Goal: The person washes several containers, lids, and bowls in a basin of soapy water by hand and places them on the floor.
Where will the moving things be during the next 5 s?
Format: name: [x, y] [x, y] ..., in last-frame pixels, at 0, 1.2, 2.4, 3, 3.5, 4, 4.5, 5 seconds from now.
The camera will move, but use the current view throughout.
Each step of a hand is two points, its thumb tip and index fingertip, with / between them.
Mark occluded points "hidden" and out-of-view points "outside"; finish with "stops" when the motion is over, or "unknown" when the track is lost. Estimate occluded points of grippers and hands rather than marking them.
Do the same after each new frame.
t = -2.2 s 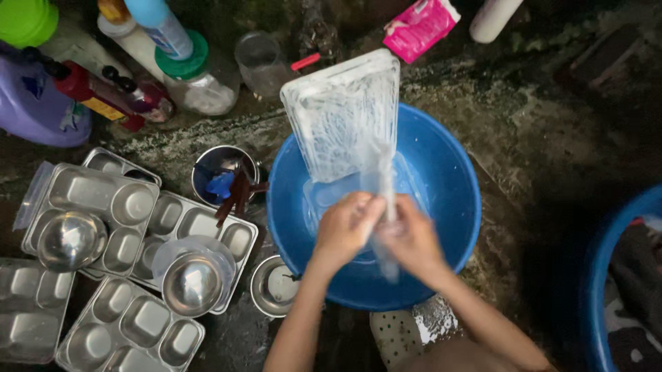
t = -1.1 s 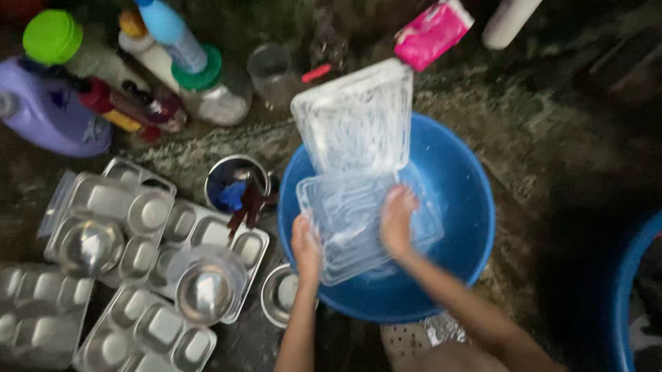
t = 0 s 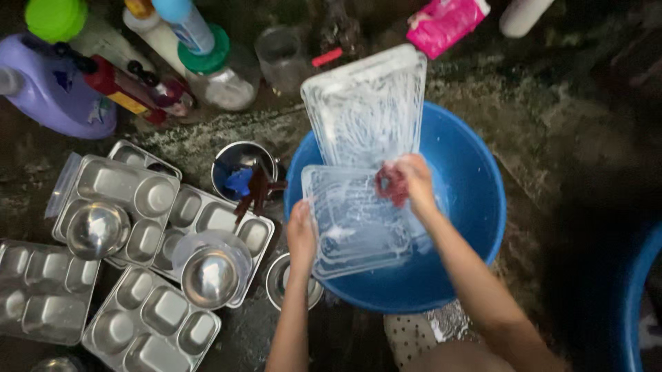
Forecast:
red mesh scrubbing cloth: [392, 184] [387, 218] hidden [460, 208] [558, 161] [565, 179] [475, 163] [357, 223]
clear rectangular plastic lid: [357, 220] [350, 208] [358, 202] [382, 144] [392, 214] [390, 218] [377, 213] [377, 213]
clear rectangular plastic lid: [405, 212] [405, 212] [397, 213] [410, 222] [533, 204] [503, 160] [377, 197] [326, 220]
stack of soapy plastic lids: [367, 107] [367, 107] [367, 107] [386, 94] [360, 161] stops
left hand: [305, 206]/[311, 200] [307, 201]/[310, 193] [348, 205]/[342, 184] [373, 119]/[373, 90] [345, 163]/[320, 121] [359, 225]/[324, 197] [310, 212]/[315, 201] [330, 227]/[297, 209]
right hand: [389, 168]/[386, 171] [385, 242]/[376, 219] [442, 203]/[450, 197] [454, 197]/[456, 203] [549, 174]/[552, 153] [541, 180]/[557, 175] [458, 165]/[464, 162] [359, 237]/[352, 221]

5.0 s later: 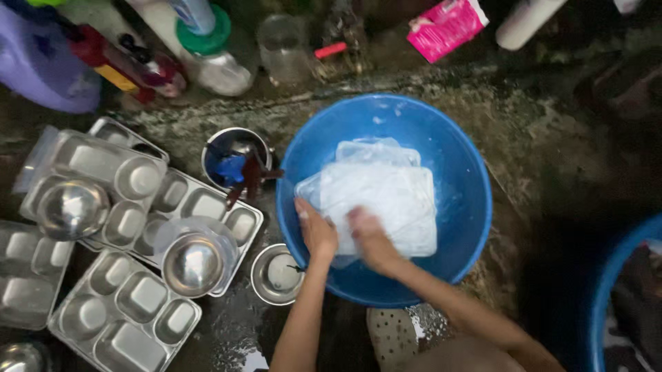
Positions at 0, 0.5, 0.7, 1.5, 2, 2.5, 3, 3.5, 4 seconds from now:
red mesh scrubbing cloth: [359, 219] [401, 158] [333, 166] [357, 204] [416, 174] [357, 152] [359, 185] [329, 183] [373, 237]
clear rectangular plastic lid: [357, 205] [373, 191] [364, 194] [356, 179] [364, 188] [358, 194] [363, 191] [378, 203] [369, 194]
left hand: [331, 222]/[299, 201] [331, 214]/[325, 212] [321, 213]/[316, 204] [309, 200]/[307, 200] [313, 201]/[294, 184] [316, 207]/[295, 193] [316, 199]/[302, 188] [318, 198]/[313, 183] [303, 180]/[314, 172]
right hand: [361, 233]/[354, 217] [400, 156]/[401, 149] [333, 172]/[329, 158] [358, 203]/[355, 198] [408, 183]/[406, 186] [351, 159]/[345, 155] [366, 194]/[362, 179] [328, 200]/[322, 191] [372, 249]/[365, 241]

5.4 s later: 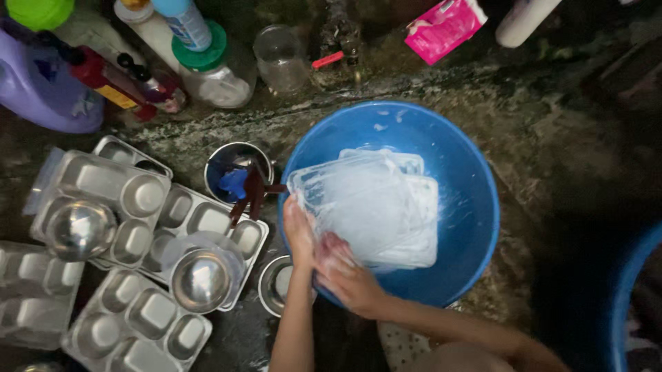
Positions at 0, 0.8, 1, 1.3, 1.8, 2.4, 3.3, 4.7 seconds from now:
red mesh scrubbing cloth: [329, 248] [311, 171] [399, 166] [362, 222] [347, 109] [335, 103] [372, 189] [139, 291]
clear rectangular plastic lid: [354, 212] [358, 216] [359, 213] [358, 202] [361, 168] [365, 156] stops
blue plastic basin: [390, 209] [390, 209] [390, 209] [390, 209] [389, 213] [383, 168] [373, 153] [373, 153]
small steel bowl: [201, 280] [201, 280] [201, 280] [201, 280] [201, 280] [201, 280] [201, 280] [146, 289]
red tap handle: [328, 60] [328, 60] [328, 60] [328, 60] [328, 60] [342, 70] [330, 62] [330, 62]
left hand: [296, 204]/[299, 195] [307, 206]/[304, 192] [315, 198]/[306, 188] [315, 192]/[309, 184] [374, 319]/[379, 276] [356, 270]/[362, 261] [262, 299]/[265, 293] [135, 301]/[113, 278]
right hand: [339, 268]/[330, 250] [315, 191]/[303, 176] [387, 168]/[385, 157] [368, 234]/[361, 218] [361, 120]/[347, 106] [344, 105]/[329, 101] [367, 176]/[361, 176] [154, 303]/[133, 298]

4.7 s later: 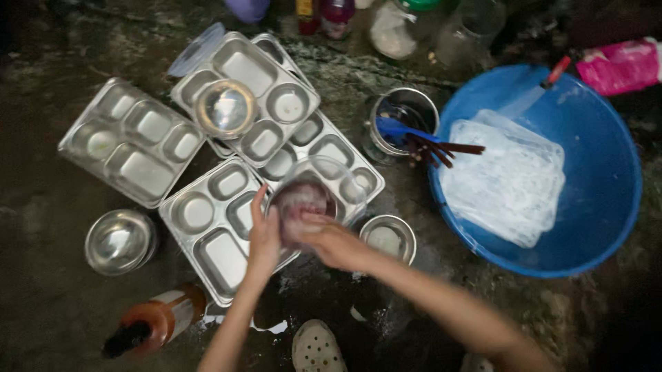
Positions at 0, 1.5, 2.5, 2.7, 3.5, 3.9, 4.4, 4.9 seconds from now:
red mesh scrubbing cloth: [302, 209] [364, 172] [340, 213] [321, 198] [374, 189] [338, 238] [348, 242] [503, 237]
small steel bowl: [303, 210] [323, 214] [308, 203] [316, 198] [337, 215] [350, 227] [346, 232] [525, 222]
left hand: [283, 216]/[270, 187] [315, 215]/[301, 193] [327, 250]/[331, 249] [327, 245]/[330, 243] [306, 209]/[295, 187] [318, 212]/[319, 195] [315, 215]/[316, 207] [304, 193]/[289, 175]
right hand: [309, 226]/[296, 212] [353, 194]/[357, 175] [336, 219]/[330, 207] [301, 230]/[295, 220] [363, 202]/[351, 198] [336, 244]/[328, 226] [340, 274]/[333, 258] [490, 241]/[497, 229]

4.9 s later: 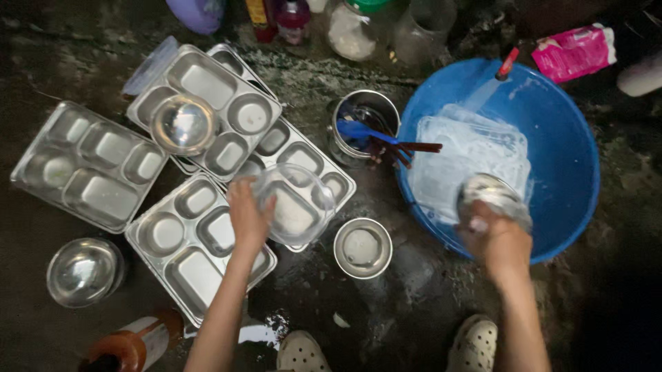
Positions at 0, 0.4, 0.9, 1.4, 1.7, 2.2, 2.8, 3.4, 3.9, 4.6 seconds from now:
red mesh scrubbing cloth: [475, 223] [436, 208] [375, 231] [330, 194] [319, 208] [282, 231] [284, 240] [307, 184] [294, 192] [275, 204]
small steel bowl: [493, 207] [478, 223] stops
round clear plastic container: [293, 204] [290, 207] [261, 190] [286, 219] [291, 219] [271, 219] [258, 223] [266, 214] [316, 211] [303, 208]
left hand: [275, 198]/[258, 181] [263, 217]/[260, 204] [270, 210]/[305, 209] [267, 230]/[252, 199] [273, 229]/[259, 195] [258, 218]/[252, 192] [258, 212]/[250, 189] [261, 217]/[246, 188] [277, 212]/[270, 185] [262, 206]/[261, 183]
right hand: [462, 229]/[469, 216] [421, 204]/[429, 199] [363, 227]/[362, 224] [315, 201]/[319, 186] [313, 233]/[302, 198] [290, 236]/[279, 228] [285, 225]/[275, 214] [302, 201]/[298, 190] [293, 218]/[286, 205] [271, 221]/[269, 208]

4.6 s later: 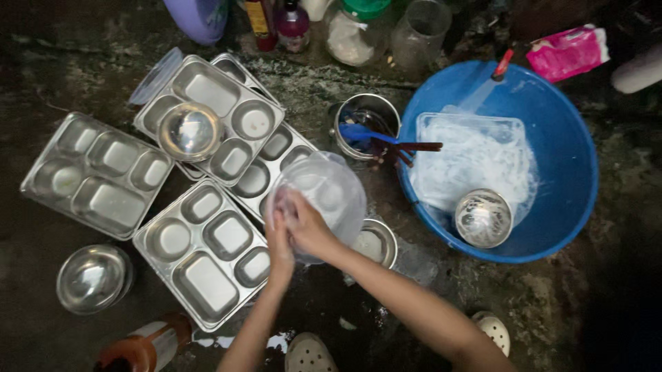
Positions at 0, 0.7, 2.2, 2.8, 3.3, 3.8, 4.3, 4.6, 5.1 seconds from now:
red mesh scrubbing cloth: [287, 207] [330, 203] [321, 252] [343, 261] [304, 236] [267, 212] [257, 195] [283, 215] [281, 200]
round clear plastic container: [318, 207] [292, 199] [286, 209] [288, 262] [296, 198] [278, 189] [279, 209] [263, 206] [286, 228]
left hand: [275, 209]/[273, 187] [257, 200]/[245, 185] [240, 198]/[258, 191] [264, 217]/[294, 223] [220, 205]/[256, 188] [241, 209]/[250, 200] [231, 219]/[249, 217] [217, 216]/[229, 202] [249, 211]/[263, 215]
right hand: [283, 224]/[280, 210] [334, 223]/[314, 223] [324, 264]/[299, 258] [346, 273]/[327, 256] [330, 132]/[317, 144] [268, 217]/[263, 202] [273, 210]/[265, 191] [280, 233]/[273, 210] [289, 174]/[280, 172]

